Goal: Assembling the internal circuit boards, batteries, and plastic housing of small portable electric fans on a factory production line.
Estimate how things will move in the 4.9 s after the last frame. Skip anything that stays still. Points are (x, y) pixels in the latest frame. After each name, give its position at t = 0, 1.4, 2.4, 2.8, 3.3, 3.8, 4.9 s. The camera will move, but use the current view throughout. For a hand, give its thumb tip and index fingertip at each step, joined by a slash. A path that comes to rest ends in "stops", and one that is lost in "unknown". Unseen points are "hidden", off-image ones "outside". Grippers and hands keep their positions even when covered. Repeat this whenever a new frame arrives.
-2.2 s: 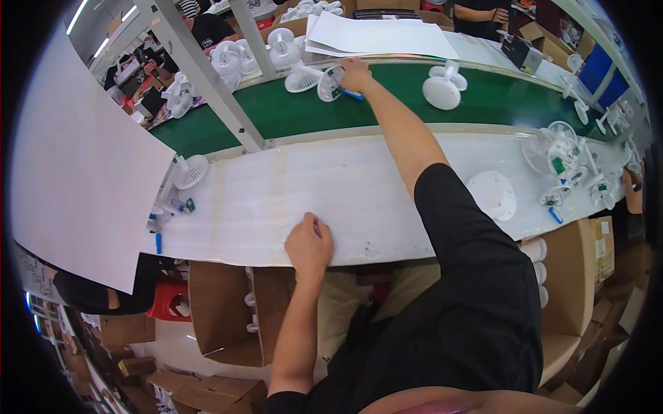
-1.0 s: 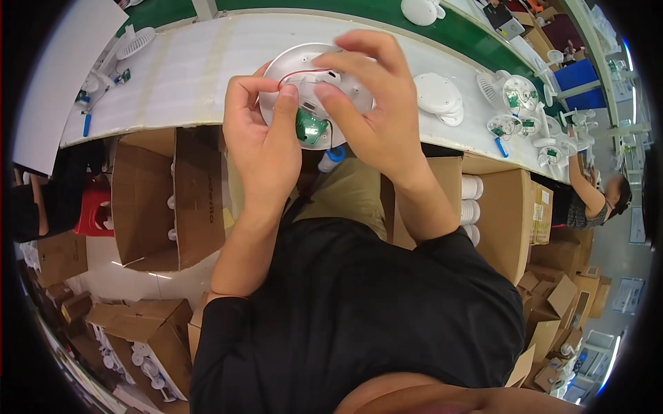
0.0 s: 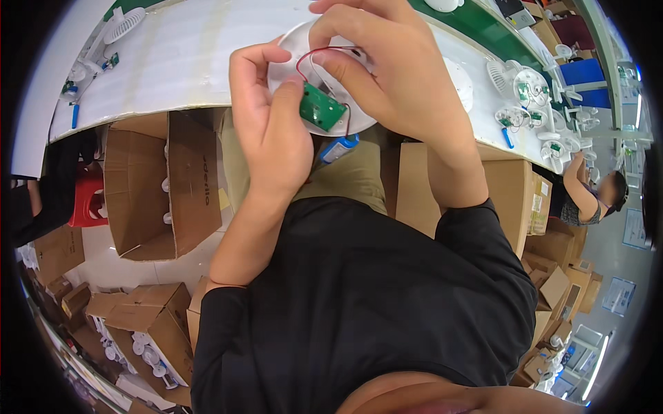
small white fan with open base, circuit boards and blue battery: (319, 81) (294, 92) (306, 97) (310, 98) (324, 112) (333, 116) (306, 118)
left hand: (294, 81)/(293, 53) (266, 92)/(257, 69) (254, 96)/(250, 65) (248, 101)/(247, 75) (281, 98)/(284, 73) (318, 102)/(314, 82) (283, 101)/(284, 87)
right hand: (326, 49)/(319, 39) (309, 72)/(294, 67) (331, 118)/(316, 108) (343, 119)/(332, 107) (379, 128)/(375, 116) (353, 104)/(350, 90) (327, 85)/(307, 59)

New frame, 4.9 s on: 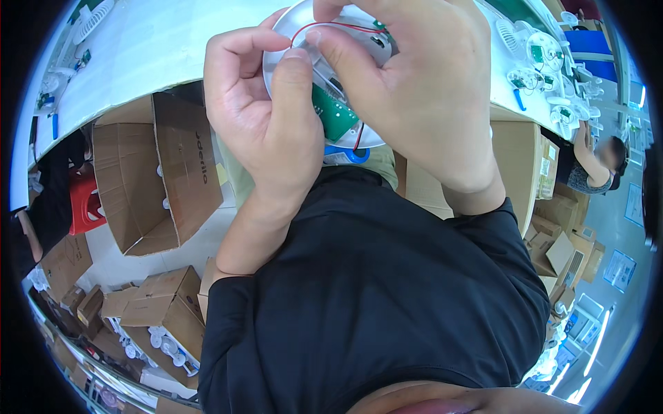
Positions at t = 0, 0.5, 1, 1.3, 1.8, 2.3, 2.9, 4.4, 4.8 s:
small white fan with open base, circuit boards and blue battery: (326, 78) (365, 77) (382, 57) (398, 55) (381, 54) (259, 77) (349, 21) (408, 26) (413, 23)
left hand: (292, 58)/(293, 40) (337, 72)/(346, 52) (356, 35)/(338, 57) (372, 35)/(349, 65) (354, 57)/(334, 80) (184, 46)/(216, 38) outside outside outside
right hand: (353, 34)/(325, 3) (394, 49)/(333, 0) (410, 23)/(328, 1) (414, 27)/(326, 2) (402, 5)/(346, 9) (368, 85)/(362, 73) (343, 22)/(334, 7) (399, 44)/(395, 21) (441, 9)/outside

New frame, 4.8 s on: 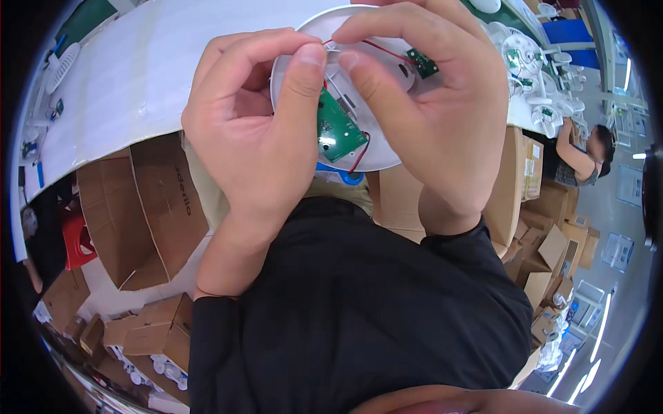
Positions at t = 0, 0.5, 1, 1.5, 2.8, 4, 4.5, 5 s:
small white fan with open base, circuit boards and blue battery: (347, 88) (282, 101) (306, 55) (222, 16) outside outside (160, 19) (149, 11)
left hand: (312, 56)/(311, 42) (223, 51)/(229, 40) (271, 13)/(266, 1) outside outside (155, 14)/(150, 11) (113, 41)/(114, 38) (99, 41)/(103, 32)
right hand: (383, 63)/(382, 36) (303, 32)/(298, 29) (330, 19)/(318, 12) outside outside (266, 10)/(260, 10) (232, 22)/(229, 23) (224, 16)/(221, 19)

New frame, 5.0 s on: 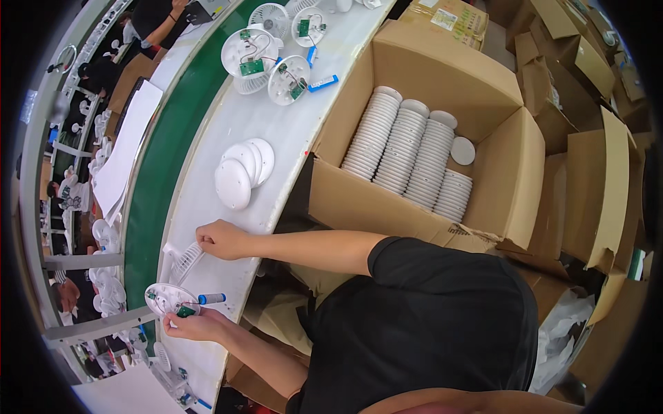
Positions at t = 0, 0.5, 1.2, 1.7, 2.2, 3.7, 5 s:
small white fan with open base, circuit boards and blue battery: (174, 285) (178, 287) (183, 281) (191, 282) (172, 353) (190, 340) (182, 341)
left hand: (169, 317)/(166, 312) (173, 317)/(167, 310) (176, 310)/(170, 304) (181, 305)/(171, 299) (171, 390)/(157, 381) (192, 389)/(178, 378) (186, 390)/(175, 375)
right hand: (206, 245)/(208, 247) (209, 246)/(211, 248) (214, 243)/(215, 244) (219, 220)/(217, 222) (214, 244)/(212, 246) (198, 294)/(198, 291) (194, 296)/(190, 293)

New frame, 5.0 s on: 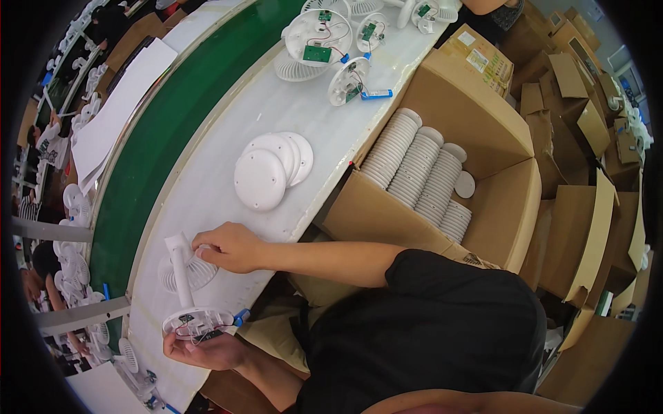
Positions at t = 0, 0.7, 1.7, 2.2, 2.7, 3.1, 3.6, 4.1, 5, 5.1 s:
small white fan with open base, circuit boards and blue battery: (189, 295) (205, 262) (232, 225) (206, 231) (209, 242) (185, 227) (163, 237) (181, 159) (163, 149) (174, 126)
left hand: (186, 346)/(173, 331) (211, 304)/(186, 303) (235, 259)/(187, 255) (200, 264)/(154, 260) (233, 277)/(188, 279) (192, 255)/(180, 253) (180, 240)/(168, 239) (196, 183)/(183, 174) (160, 162)/(156, 153) (160, 137)/(155, 128)
right hand: (206, 253)/(201, 250) (214, 230)/(208, 228) (230, 169)/(225, 176) (216, 177)/(209, 181) (226, 201)/(221, 202) (225, 202)/(215, 199) (229, 188)/(216, 185) (314, 38)/(281, 4) (235, 132)/(208, 116) (233, 119)/(211, 98)

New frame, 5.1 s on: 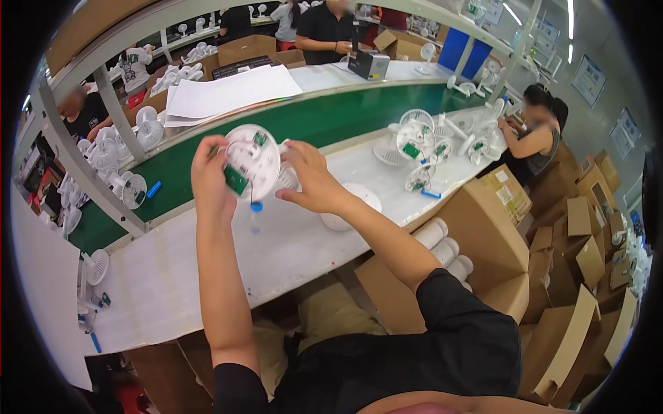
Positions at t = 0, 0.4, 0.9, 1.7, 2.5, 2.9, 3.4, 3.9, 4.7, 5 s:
small white fan with open base, circuit boards and blue battery: (257, 164) (307, 140) (374, 100) (377, 56) (412, 72) (412, 72) (412, 72) (412, 72) hidden hidden
small white fan with open base, circuit boards and blue battery: (126, 188) (126, 188) (126, 188) (126, 188) (184, 180) (324, 92) (257, 149) (246, 151) (236, 164) (238, 162)
left hand: (223, 155)/(224, 144) (275, 119)/(281, 106) (268, 137)/(280, 139) (319, 76)/(327, 93) (225, 77)/(237, 72) (281, 130)/(271, 134) (212, 162)/(222, 160) (218, 164)/(222, 157) (225, 172)/(226, 154) (235, 175)/(230, 150)
right hand: (291, 182)/(283, 152) (326, 148)/(322, 139) (383, 102)/(378, 110) (351, 90)/(344, 83) (218, 158)/(216, 157) (288, 116)/(286, 116) (267, 154)/(263, 150) (258, 137)/(252, 118) (242, 153)/(237, 151) (246, 153)/(240, 149)

